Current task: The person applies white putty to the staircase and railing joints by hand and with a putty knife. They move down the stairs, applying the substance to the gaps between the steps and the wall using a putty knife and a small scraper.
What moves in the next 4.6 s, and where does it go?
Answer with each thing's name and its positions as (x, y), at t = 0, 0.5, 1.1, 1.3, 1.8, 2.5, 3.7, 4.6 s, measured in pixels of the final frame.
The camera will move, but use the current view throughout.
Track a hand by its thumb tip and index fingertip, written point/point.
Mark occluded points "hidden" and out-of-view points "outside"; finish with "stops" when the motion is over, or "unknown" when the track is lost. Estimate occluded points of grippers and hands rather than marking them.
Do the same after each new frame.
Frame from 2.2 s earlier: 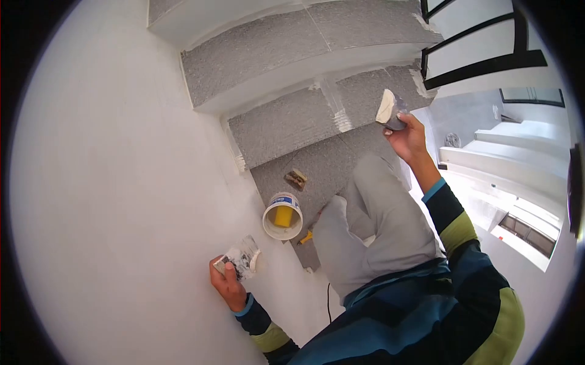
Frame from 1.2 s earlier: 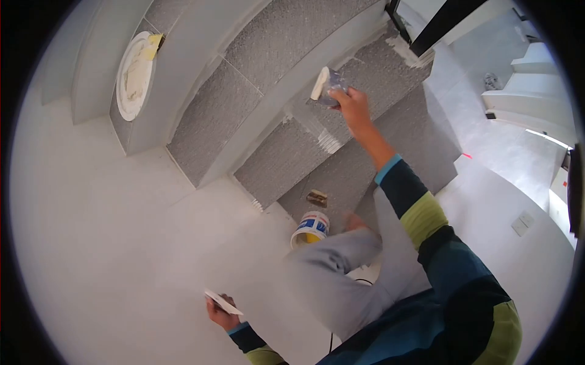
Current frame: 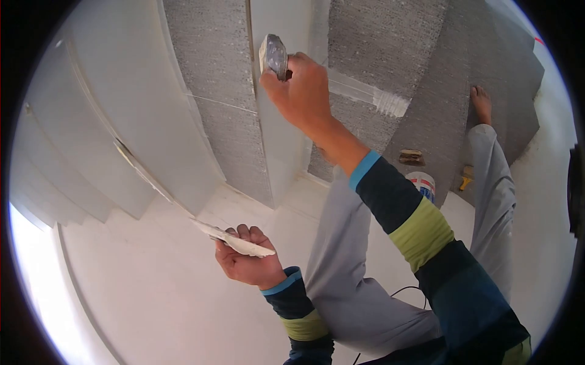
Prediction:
small dark metal scraper: (274, 57) (278, 30) (253, 56) outside (262, 80) (297, 184) hidden hidden
wide putty-covered putty knife: (233, 240) (230, 235) (235, 218) (242, 219) (251, 213) (267, 183) (248, 185) (249, 187)
left hand: (219, 240)/(219, 230) (208, 238)/(215, 227) (208, 224)/(213, 209) (214, 224)/(217, 209) (225, 222)/(227, 200) (251, 187)/(257, 176) (219, 196)/(219, 178) (220, 198)/(220, 180)
right hand: (269, 75)/(281, 76) (265, 52)/(276, 46) (262, 69)/(268, 58) (302, 9)/outside (284, 96)/(270, 83) (325, 185)/(304, 184) unknown

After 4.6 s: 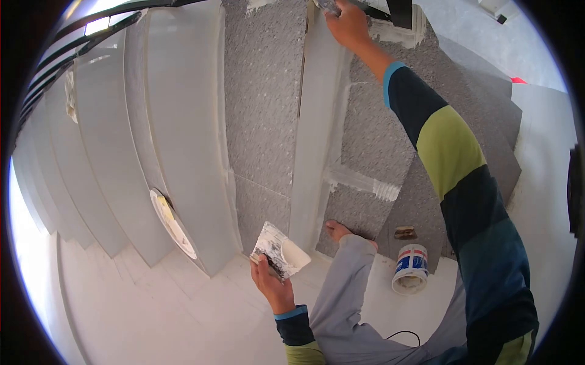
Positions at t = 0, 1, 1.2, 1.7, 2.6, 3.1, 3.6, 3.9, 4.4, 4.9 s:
small dark metal scraper: (327, 5) (310, 44) (327, 56) (317, 33) (312, 83) (308, 121) (308, 79) (307, 148) (293, 136) (315, 97)
right hand: (331, 14)/(335, 4) (300, 62)/(311, 65) (324, 65)/(331, 65) (329, 41)/(329, 28) (303, 97)/(314, 100) (313, 127)/(316, 124) (320, 95)/(314, 80) (317, 157)/(314, 144) (294, 140)/(303, 132) (316, 112)/(316, 102)

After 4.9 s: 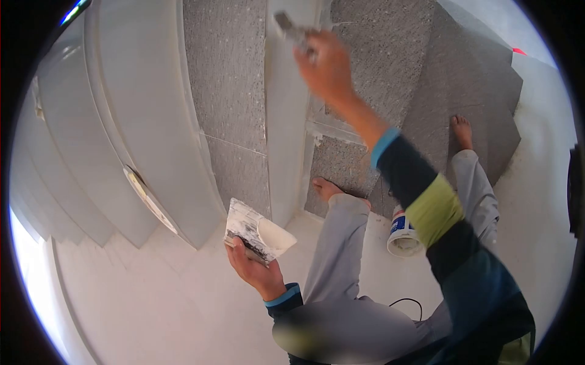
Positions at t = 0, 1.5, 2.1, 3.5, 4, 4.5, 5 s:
small dark metal scraper: (292, 32) outside outside outside outside outside (292, 248)
wide putty-covered putty knife: (258, 233) (258, 227) (255, 227) (254, 228) (252, 227) (253, 229) (277, 229)
left hand: (234, 241)/(231, 225) (232, 239)/(229, 222) (226, 238)/(227, 221) (225, 240)/(228, 225) (227, 240)/(224, 224) (227, 243)/(223, 226) (253, 235)/(258, 216)
right hand: (295, 51)/(294, 38) outside outside outside outside outside (340, 246)/(277, 253)

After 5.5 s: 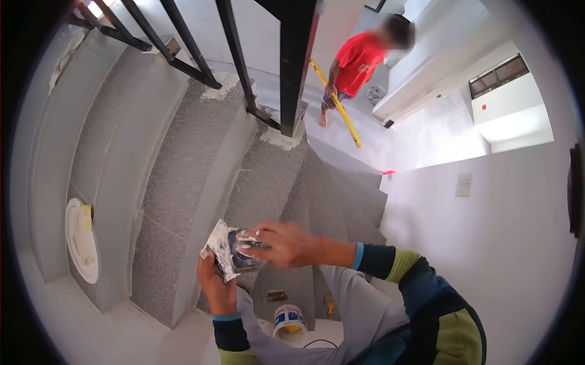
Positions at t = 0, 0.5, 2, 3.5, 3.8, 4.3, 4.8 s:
small dark metal scraper: (247, 249) (319, 249) hidden (467, 232) (520, 187) (457, 209) (444, 160)
wide putty-covered putty knife: (219, 250) (217, 250) (323, 241) (385, 222) (362, 209) (346, 200) (337, 199)
left hand: (209, 253)/(213, 240) (199, 248)/(205, 236) (318, 224)/(321, 217) (382, 202)/(381, 196) (355, 192)/(356, 185) (334, 196)/(336, 190) (326, 199)/(325, 191)
right hand: (262, 252)/(241, 249) (331, 258)/(320, 247) (394, 193)/(389, 148) (473, 237)/(477, 209) (516, 192)/(526, 177) (458, 215)/(457, 203) (450, 167)/(448, 154)

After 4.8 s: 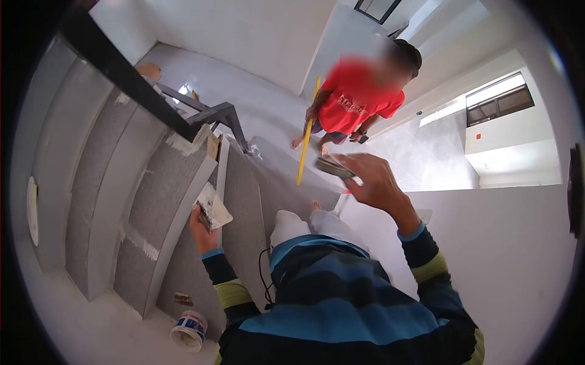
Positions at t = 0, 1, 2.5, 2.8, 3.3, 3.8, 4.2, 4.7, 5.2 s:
small dark metal scraper: (335, 167) (366, 188) (352, 164) (351, 161) (356, 166) (354, 173) stops
wide putty-covered putty knife: (212, 207) (276, 200) (279, 171) (282, 176) (284, 184) stops
left hand: (196, 205)/(201, 196) (263, 199)/(266, 192) (266, 173)/(267, 164) (270, 177)/(270, 168) (273, 185)/(273, 176) (272, 187)/(273, 178) unknown
right hand: (349, 178)/(339, 158) (371, 190)/(366, 180) (358, 167)/(349, 159) (360, 170)/(348, 160) (361, 167)/(359, 161) (360, 174)/(360, 169) stops

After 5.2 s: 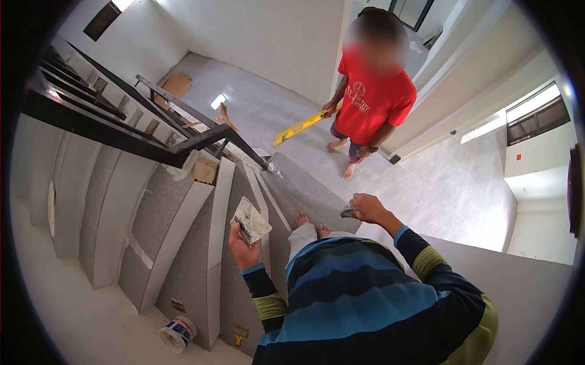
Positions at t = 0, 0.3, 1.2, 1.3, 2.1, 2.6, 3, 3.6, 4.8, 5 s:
small dark metal scraper: (350, 213) (350, 214) (347, 220) (347, 222) (347, 225) (349, 226) (345, 226) (319, 215) (223, 140) (206, 120)
wide putty-covered putty knife: (250, 221) (249, 221) (247, 232) (246, 232) (249, 234) (253, 233) (257, 231) (266, 226) (216, 195) (206, 196)
left hand: (235, 222)/(239, 211) (234, 224)/(238, 214) (232, 236)/(236, 224) (232, 236)/(235, 224) (235, 236)/(239, 225) (239, 235)/(243, 224) unknown
right hand: (356, 211)/(355, 206) (355, 212)/(355, 207) (352, 219)/(351, 212) (352, 221)/(352, 214) (354, 225)/(352, 218) (355, 225)/(354, 218) (353, 226)/(350, 219) (329, 214)/(320, 206) (233, 134)/(218, 131) (214, 116)/(204, 113)

